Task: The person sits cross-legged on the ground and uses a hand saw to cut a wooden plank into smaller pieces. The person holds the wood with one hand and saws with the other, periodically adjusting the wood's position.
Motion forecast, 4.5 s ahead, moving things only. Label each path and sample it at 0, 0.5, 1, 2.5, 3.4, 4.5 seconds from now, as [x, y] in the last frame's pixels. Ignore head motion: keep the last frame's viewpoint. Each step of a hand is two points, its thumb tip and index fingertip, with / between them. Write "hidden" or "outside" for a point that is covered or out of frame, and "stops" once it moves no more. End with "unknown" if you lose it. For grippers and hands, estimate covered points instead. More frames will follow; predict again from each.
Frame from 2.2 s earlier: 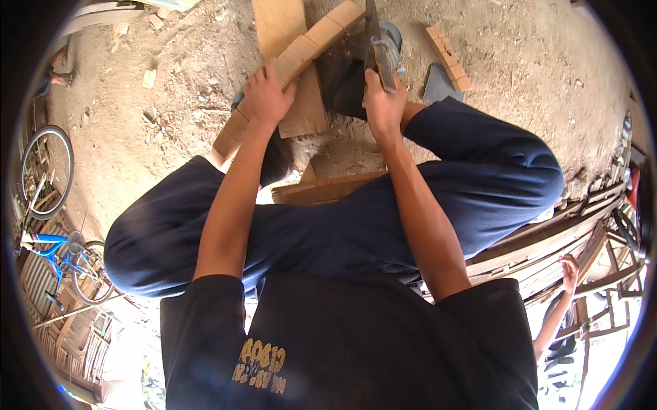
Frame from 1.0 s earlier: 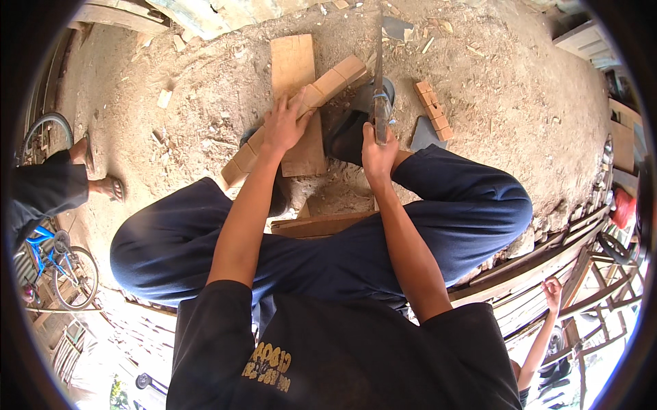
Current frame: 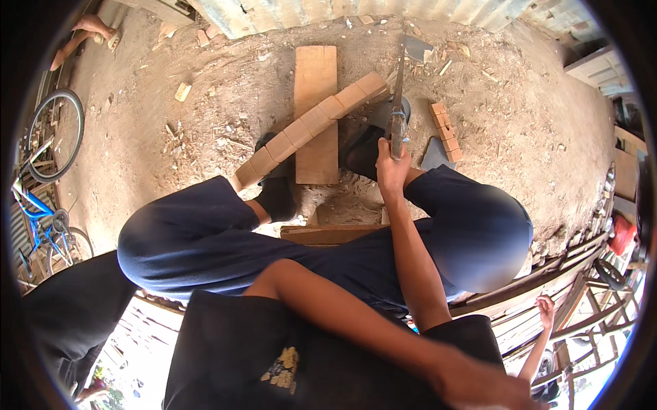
hand saw with blue tie: [398, 100] [394, 100] [384, 102] [336, 140] [338, 143] [339, 147]
left hand: [492, 330]/[488, 329] [457, 374]/[461, 365] [461, 345]/[471, 331] [321, 107]/[301, 118] [307, 101]/[295, 106] [322, 113]/[307, 115]
right hand: [380, 141]/[380, 151] [380, 137]/[381, 149] [374, 148]/[374, 160] [331, 191]/[337, 203] [337, 195]/[342, 205] [341, 201]/[345, 208]

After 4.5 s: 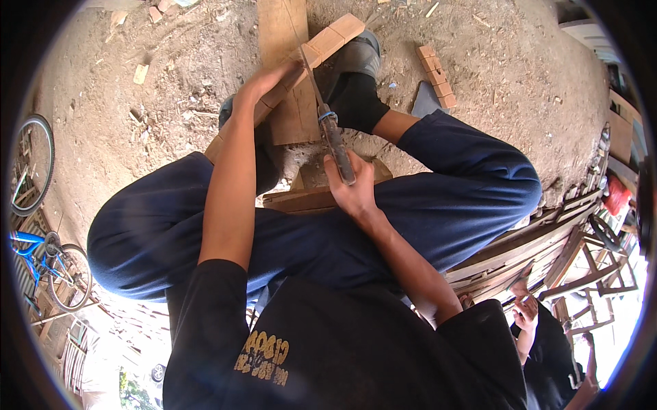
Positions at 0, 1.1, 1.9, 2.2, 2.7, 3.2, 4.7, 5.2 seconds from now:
hand saw with blue tie: [319, 98] [320, 104] [324, 97] [336, 88] [332, 87] stops
left hand: [297, 63]/[281, 68] [294, 67]/[281, 73] [298, 63]/[278, 72] [302, 63]/[278, 71] [302, 64]/[276, 72] [300, 63]/[278, 71] [297, 56]/[268, 73] [296, 57]/[270, 76]
right hand: [328, 160]/[334, 167] [329, 165]/[333, 169] [330, 156]/[337, 164] [337, 144]/[344, 158] [335, 144]/[342, 157] [335, 143]/[341, 154] stops

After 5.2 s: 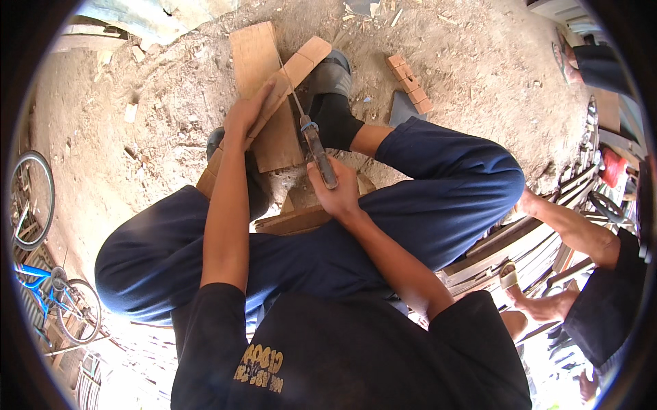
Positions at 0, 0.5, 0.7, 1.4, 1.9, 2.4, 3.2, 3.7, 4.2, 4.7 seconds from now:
hand saw with blue tie: [301, 111] [298, 110] [299, 110] [298, 112] [297, 111] [357, 116] [386, 163] [391, 161] [386, 159] [369, 151]
left hand: [271, 86]/[250, 106] [272, 83]/[249, 103] [271, 82]/[250, 103] [268, 82]/[247, 105] [262, 82]/[248, 104] [256, 82]/[248, 104] [262, 81]/[251, 107] [265, 82]/[251, 107] [265, 82]/[251, 106] [257, 82]/[254, 105]
right hand: [309, 165]/[317, 173] [309, 166]/[315, 173] [308, 165]/[316, 173] [307, 164]/[317, 175] [309, 165]/[316, 171] [392, 184]/[402, 182] [448, 251]/[459, 239] [452, 247]/[464, 239] [449, 243]/[459, 234] [436, 225]/[445, 222]

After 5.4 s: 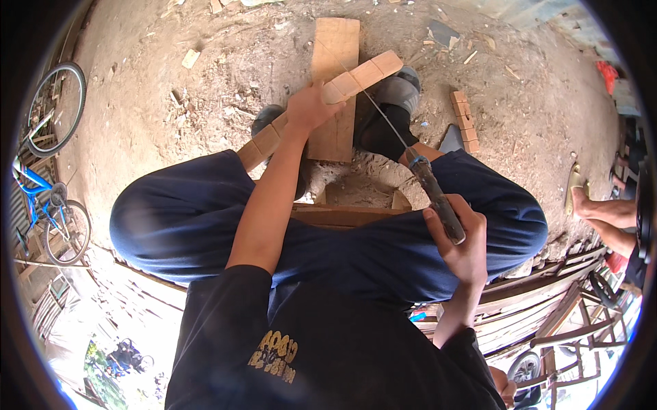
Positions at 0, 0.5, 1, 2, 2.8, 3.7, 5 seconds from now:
hand saw with blue tie: [399, 137] [351, 137] [362, 136] [342, 128] [288, 89] [338, 107] [297, 18]
long wooden plank with saw cuts: [315, 106] [284, 107] [286, 109] [290, 110] [286, 121] [282, 116] [154, 91]
left hand: [344, 105]/[321, 83] [311, 105]/[285, 98] [310, 103]/[286, 98] [315, 102]/[289, 97] [314, 105]/[289, 100] [314, 103]/[286, 99] [190, 55]/[165, 54]
right hand: [427, 213]/[437, 208] [383, 203]/[390, 202] [393, 203]/[399, 198] [382, 209]/[392, 207] [332, 155]/[344, 159] [366, 162]/[372, 167] [451, 214]/[462, 191]

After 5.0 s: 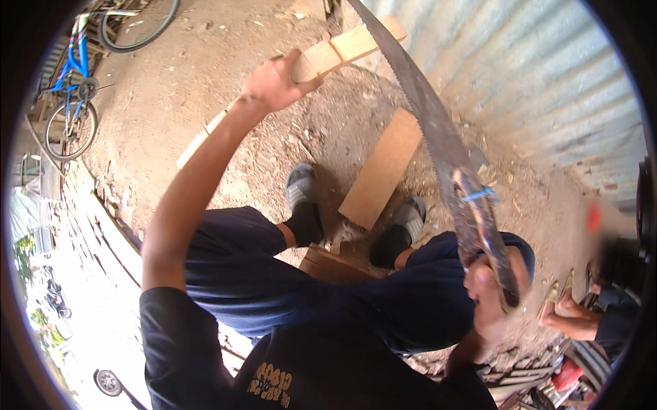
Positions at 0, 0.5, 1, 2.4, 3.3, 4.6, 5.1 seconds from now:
hand saw with blue tie: [443, 138] [422, 133] [439, 133] [421, 151] [435, 136] [517, 108] [457, 124]
long wooden plank with saw cuts: [272, 84] [211, 70] [224, 51] [296, 87] [294, 92] [218, 56] [246, 44]
left hand: [323, 83]/[297, 62] [252, 39]/[225, 37] [268, 33]/[234, 34] [339, 103]/[318, 61] [328, 105]/[317, 61] outside [172, 33]/[186, 37]
right hand: [477, 269]/[478, 264] [478, 292]/[484, 257] [490, 292]/[495, 265] [464, 278]/[474, 251] [478, 275]/[481, 252] [533, 259]/[518, 255] [471, 216]/[480, 218]

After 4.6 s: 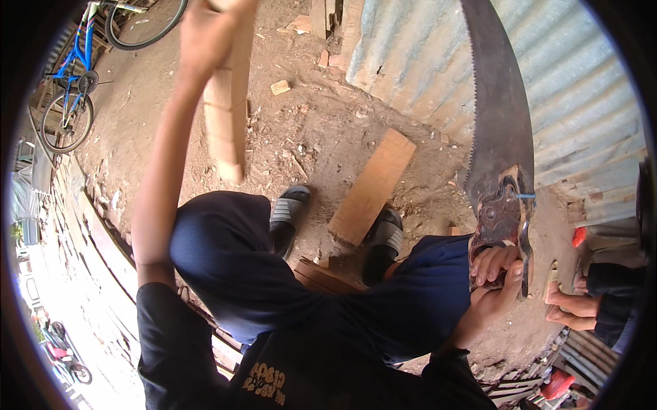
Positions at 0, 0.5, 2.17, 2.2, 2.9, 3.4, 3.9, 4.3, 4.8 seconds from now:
hand saw with blue tie: [501, 128] [446, 143] [465, 155] [464, 155] [455, 155] [459, 159] [460, 161] stops
long wooden plank with saw cuts: [228, 67] [251, 57] [296, 183] [298, 185] [308, 188] [309, 196] [310, 197] [308, 197] [310, 186]
left hand: outside [183, 38]/[194, 44] [269, 163]/[273, 184] [274, 163]/[278, 184] [297, 175]/[299, 183] [287, 191]/[304, 191] [343, 204]/[333, 212] [356, 198]/[340, 183] [351, 187]/[333, 172]
right hand: [517, 264]/[502, 262] [457, 227]/[466, 229] [487, 233]/[484, 225] [487, 232]/[485, 225] [482, 230]/[479, 238] [485, 236]/[482, 234] [485, 235]/[483, 241] stops

